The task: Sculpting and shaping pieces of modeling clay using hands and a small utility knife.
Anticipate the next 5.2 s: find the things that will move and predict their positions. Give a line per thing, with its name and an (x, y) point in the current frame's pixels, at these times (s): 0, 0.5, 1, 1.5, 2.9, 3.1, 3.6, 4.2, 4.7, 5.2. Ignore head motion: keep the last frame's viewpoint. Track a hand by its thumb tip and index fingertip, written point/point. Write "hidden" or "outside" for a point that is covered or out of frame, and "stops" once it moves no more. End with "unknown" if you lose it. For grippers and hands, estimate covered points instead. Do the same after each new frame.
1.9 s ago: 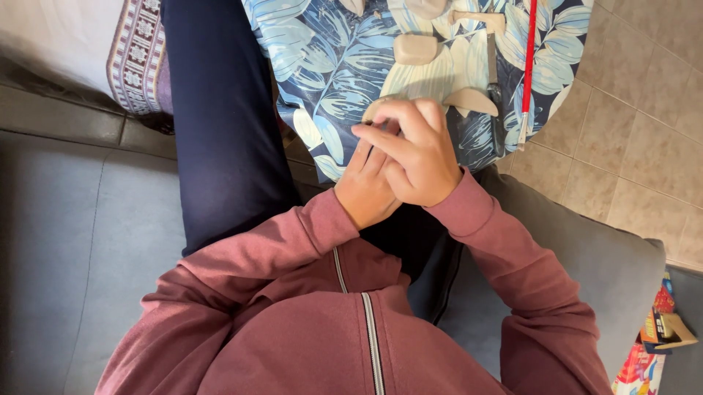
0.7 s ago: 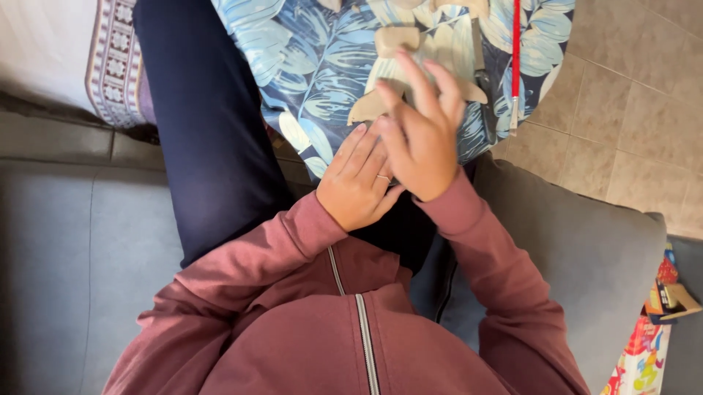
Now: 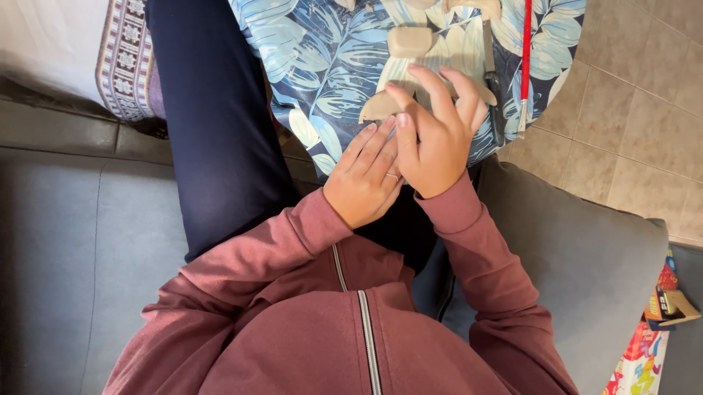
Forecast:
left hand: (405, 173)/(409, 141) (384, 140)/(374, 75) (377, 124)/(391, 68) (362, 123)/(367, 93) (346, 146)/(350, 94) (344, 153)/(346, 85) (375, 126)/(355, 53) (359, 109)/(344, 68) (358, 113)/(325, 54) (358, 113)/(320, 53)
right hand: (396, 114)/(383, 87) (431, 129)/(424, 106) (386, 125)/(422, 83) (400, 125)/(437, 112) (342, 139)/(359, 91) (366, 157)/(365, 119) (383, 119)/(414, 86) (399, 134)/(434, 120) (401, 126)/(406, 80) (397, 138)/(387, 84)

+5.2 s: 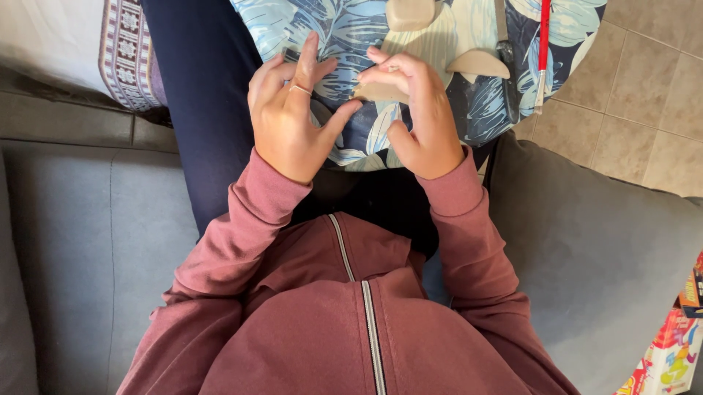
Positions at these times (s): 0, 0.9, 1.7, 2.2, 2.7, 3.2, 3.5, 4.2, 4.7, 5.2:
crescent-shaped beige clay piece: (382, 90) (386, 88) (388, 90) (388, 90) (394, 89) (400, 95) (397, 96) (400, 100) (411, 102) (398, 108)
left hand: (359, 97)/(312, 35) (367, 107)/(343, 36) (342, 94)/(347, 61) (403, 109)/(391, 50) (392, 104)/(392, 73) (400, 123)/(397, 76) (396, 118)/(392, 78) (401, 112)/(410, 80) (399, 113)/(407, 92) (384, 119)/(393, 95)
right hand: (401, 124)/(385, 65) (416, 92)/(414, 62) (414, 88)/(439, 58) (456, 69)/(471, 39) (398, 108)/(407, 78) (408, 102)/(415, 71) (401, 105)/(398, 72) (414, 99)/(408, 82) (422, 118)/(437, 66) (404, 107)/(402, 89)

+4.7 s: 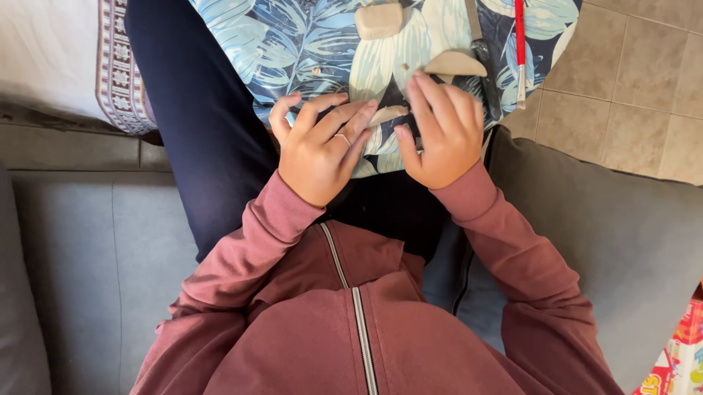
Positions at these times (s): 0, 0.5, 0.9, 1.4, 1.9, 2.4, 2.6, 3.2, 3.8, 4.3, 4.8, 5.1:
crescent-shaped beige clay piece: (384, 114) (373, 121) (378, 122) (373, 125) (380, 120) (372, 124) (372, 124) (376, 122) (384, 102) (387, 98) (391, 104) (395, 104)
left hand: (372, 127)/(378, 105) (358, 133)/(365, 109) (385, 125)/(384, 115) (362, 133)/(359, 129) (387, 136)/(383, 97) (378, 138)/(363, 111) (372, 133)/(353, 115) (344, 126)/(340, 122) (401, 138)/(397, 84) (382, 124)/(379, 79) (379, 116)/(386, 95) (378, 115)/(387, 96)
right hand: (393, 130)/(407, 78) (378, 120)/(374, 103) (381, 119)/(381, 106) (378, 121)/(383, 113) (387, 122)/(394, 106) (388, 126)/(389, 106) (390, 128)/(392, 107) (391, 116)/(393, 103) (395, 116)/(403, 82) (387, 114)/(391, 65) (390, 106)/(403, 88) (414, 101)/(415, 102)

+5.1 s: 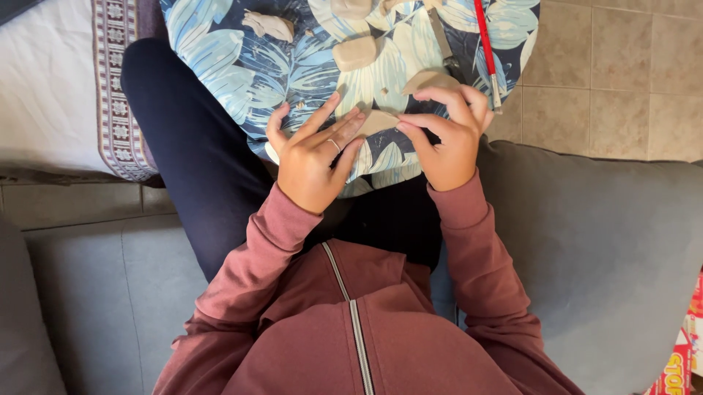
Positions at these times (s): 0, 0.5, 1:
left hand: (362, 133)/(368, 116) (358, 136)/(368, 122) (366, 146)/(327, 92)
right hand: (394, 117)/(395, 117) (380, 148)/(386, 108) (374, 158)/(359, 128)

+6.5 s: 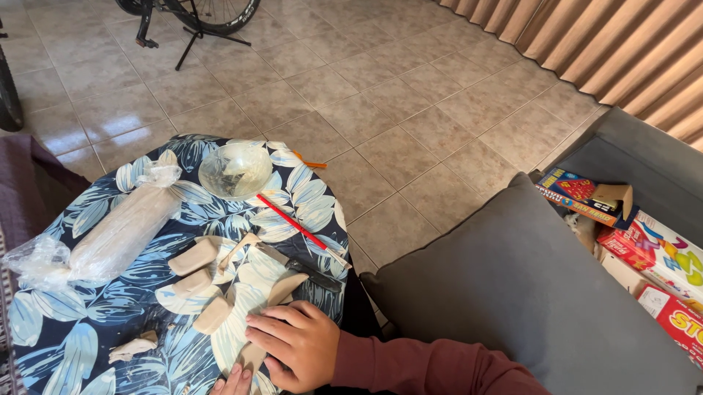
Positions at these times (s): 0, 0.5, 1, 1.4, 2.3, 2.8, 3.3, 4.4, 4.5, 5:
crescent-shaped beige clay piece: (252, 355) (256, 335) (232, 341) (232, 341) (226, 358) (230, 342) (228, 342) (250, 333) (253, 328) (255, 323)
right hand: (268, 360)/(247, 331) (259, 338)/(246, 306) (236, 346)/(223, 325) (240, 338)/(242, 321) (237, 348)/(216, 355) (241, 339)/(229, 323) (238, 346)/(232, 320) (278, 331)/(259, 302) (285, 330)/(263, 303) (271, 372)/(265, 318)

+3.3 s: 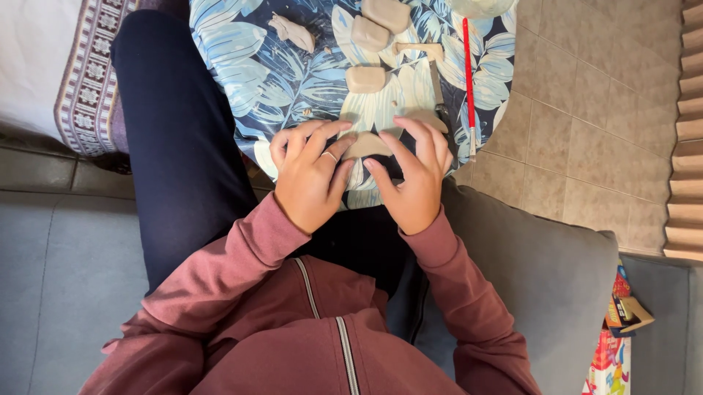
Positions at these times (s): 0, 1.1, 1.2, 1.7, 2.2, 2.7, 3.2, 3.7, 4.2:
crescent-shaped beige clay piece: (367, 145) (388, 156) (391, 156) (391, 153) (392, 151) (392, 151) (392, 151) (392, 151) (384, 156)
left hand: (352, 155)/(356, 137) (375, 189)/(403, 142) (377, 194)/(405, 144) (379, 187)/(406, 147) (368, 202)/(394, 123) (356, 202)/(382, 150) (353, 205)/(375, 146) (359, 199)/(390, 144) (363, 169)/(375, 129)
right hand: (364, 156)/(378, 133) (394, 177)/(402, 142) (396, 181)/(399, 144) (360, 198)/(396, 158) (373, 196)/(413, 155) (361, 163)/(390, 108) (366, 162)/(410, 113) (380, 181)/(390, 145) (382, 167)/(389, 130)

